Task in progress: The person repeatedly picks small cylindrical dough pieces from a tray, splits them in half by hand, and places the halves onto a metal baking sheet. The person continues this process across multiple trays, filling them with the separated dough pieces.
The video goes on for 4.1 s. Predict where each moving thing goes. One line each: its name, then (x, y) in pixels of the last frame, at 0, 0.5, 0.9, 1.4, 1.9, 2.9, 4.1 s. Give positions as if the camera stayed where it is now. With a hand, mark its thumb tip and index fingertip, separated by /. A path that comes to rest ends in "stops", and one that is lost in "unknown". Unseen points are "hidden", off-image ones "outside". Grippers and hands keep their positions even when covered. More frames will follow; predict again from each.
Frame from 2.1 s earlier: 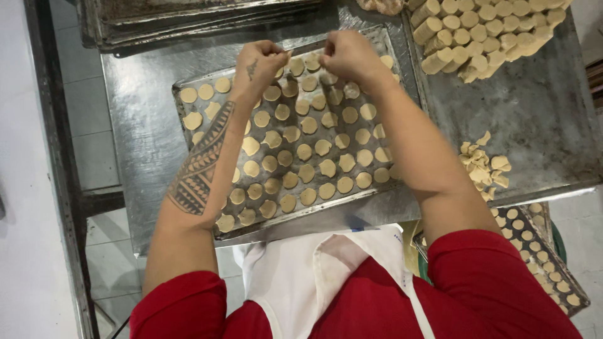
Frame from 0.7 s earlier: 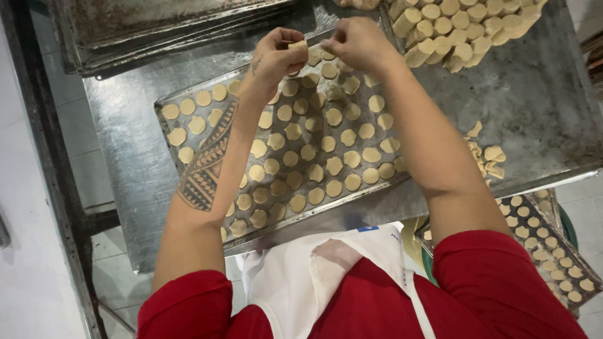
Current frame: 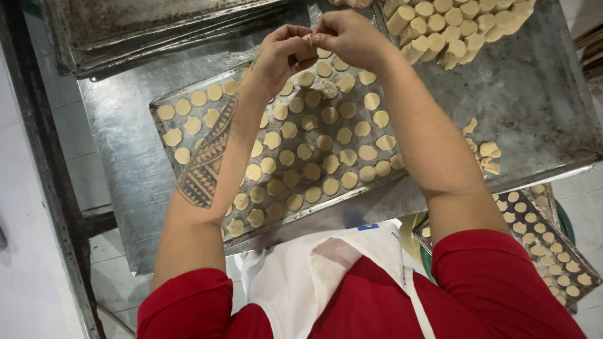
short stack of dough slices: (308, 40) (303, 49) (305, 46) (268, 69) (204, 131) (118, 198) hidden
left hand: (305, 39)/(308, 34) (302, 43)/(307, 36) (305, 43)/(309, 38) (281, 66)/(283, 61) (241, 118)/(244, 108) (235, 143)/(237, 134) (390, 142)/(401, 125)
right hand: (313, 39)/(318, 40) (310, 40)/(314, 45) (313, 43)/(320, 42) (355, 39)/(365, 36) (350, 48)/(345, 34) (358, 42)/(357, 24) (364, 202)/(366, 190)

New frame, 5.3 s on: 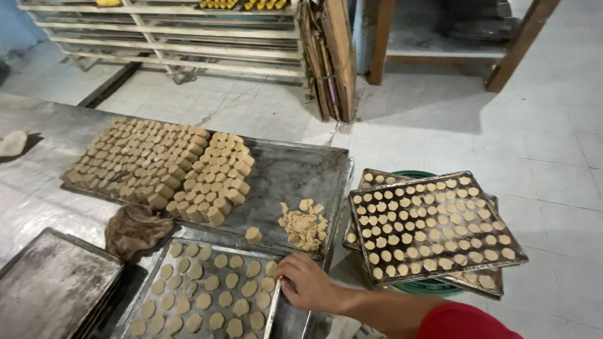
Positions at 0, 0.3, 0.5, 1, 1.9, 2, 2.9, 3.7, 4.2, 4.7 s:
baking tray filled with dough discs: (207, 301) (207, 301) (199, 334) outside (522, 255) (531, 267) (507, 242) (493, 243) (474, 233) (474, 233)
left hand: (178, 322)/(155, 309) outside outside outside (452, 319)/(434, 283) (457, 310)/(439, 281) (442, 265)/(418, 240) (430, 271)/(406, 254) (492, 278)/(469, 255) (278, 327)/(269, 311)
right hand: (284, 282)/(279, 278) (281, 267)/(278, 257) (301, 228)/(302, 214) (298, 246)/(305, 238) outside outside outside outside (591, 273)/outside (383, 293)/(384, 279)

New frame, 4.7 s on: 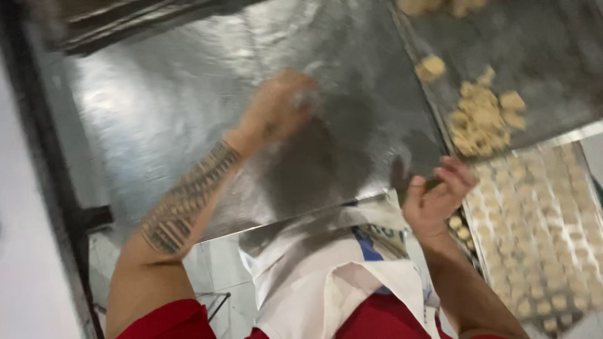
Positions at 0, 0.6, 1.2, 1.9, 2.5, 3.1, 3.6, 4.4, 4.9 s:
stained metal baking tray: hidden outside (199, 45) (230, 125) (201, 145) stops
short stack of dough slices: (431, 68) (431, 68) (431, 68) (420, 78) (221, 179) (191, 206) (151, 228) (172, 221) (182, 217)
left hand: (312, 104)/(317, 83) outside (228, 134)/(229, 123) (277, 197)/(274, 191) (223, 186)/(216, 170) (189, 213)/(183, 198) (152, 234)/(145, 221) (170, 228)/(163, 215) (179, 225)/(173, 212)
right hand: (421, 176)/(440, 169) (373, 145)/(382, 130) (375, 144)/(383, 132) (406, 89)/(431, 71) (241, 188)/(226, 165) (195, 205)/(200, 199) (178, 219)/(182, 214) (190, 215)/(191, 209) (202, 212)/(204, 207)

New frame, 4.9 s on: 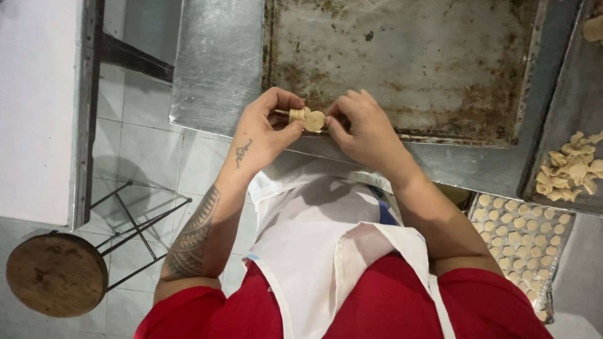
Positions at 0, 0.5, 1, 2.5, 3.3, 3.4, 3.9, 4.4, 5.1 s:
short stack of dough slices: (298, 116) (309, 117) (297, 109) (349, 110) (413, 110) (416, 110) (446, 107) (481, 106) hidden
left hand: (301, 123)/(299, 105) (312, 116)/(310, 115) (293, 111)/(293, 105) (345, 118)/(345, 101) (405, 113)/(405, 103) (410, 110)/(410, 100) (432, 113)/(434, 99) (466, 110)/(465, 99) (465, 110)/(469, 86)
right hand: (327, 121)/(330, 117) (321, 118)/(325, 115) (326, 120)/(336, 112) (357, 119)/(366, 117) (410, 117)/(418, 116) (420, 114)/(425, 114) (444, 112)/(452, 112) (466, 111)/(474, 111) (497, 115)/(506, 120)

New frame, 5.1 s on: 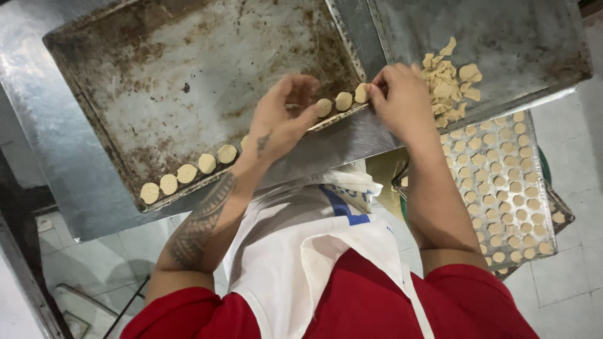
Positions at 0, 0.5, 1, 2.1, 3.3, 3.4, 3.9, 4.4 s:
long stack of dough slices: hidden hidden outside (169, 124) (145, 144) (153, 140) (164, 139) (161, 140)
left hand: (320, 107)/(315, 84) (277, 121)/(273, 100) (265, 119)/(259, 101) (180, 126)/(167, 114) (154, 146)/(143, 129) (161, 143)/(153, 129) (169, 139)/(168, 126) (167, 137)/(169, 127)
right hand: (367, 86)/(378, 87) (461, 16)/(476, 13) outside (195, 115)/(203, 111) (184, 127)/(197, 115) (173, 134)/(183, 123) (176, 130)/(185, 133) (172, 133)/(180, 133)

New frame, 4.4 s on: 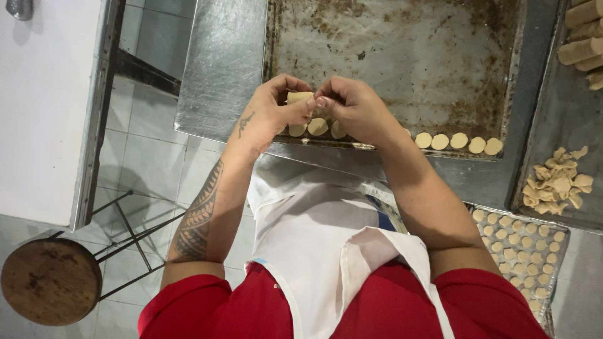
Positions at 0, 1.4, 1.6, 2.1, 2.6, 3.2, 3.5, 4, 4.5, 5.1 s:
long stack of dough slices: (300, 98) (308, 97) (305, 94) (330, 95) (338, 95) (356, 93) (373, 94) (392, 94) (395, 95) (422, 96)
left hand: (313, 100)/(310, 91) (321, 105)/(316, 90) (317, 101)/(312, 86) (342, 100)/(337, 83) (349, 102)/(347, 85) (364, 99)/(363, 85) (381, 101)/(379, 86) (396, 102)/(398, 89) (400, 101)/(402, 87) (427, 101)/(429, 90)
right hand: (315, 98)/(316, 101) (336, 108)/(342, 105) (345, 102)/(355, 100) (349, 96)/(353, 98) (357, 101)/(360, 97) (384, 102)/(393, 100) (389, 98)/(394, 97) (402, 103)/(410, 102) (416, 101)/(425, 99) (433, 105)/(441, 106)

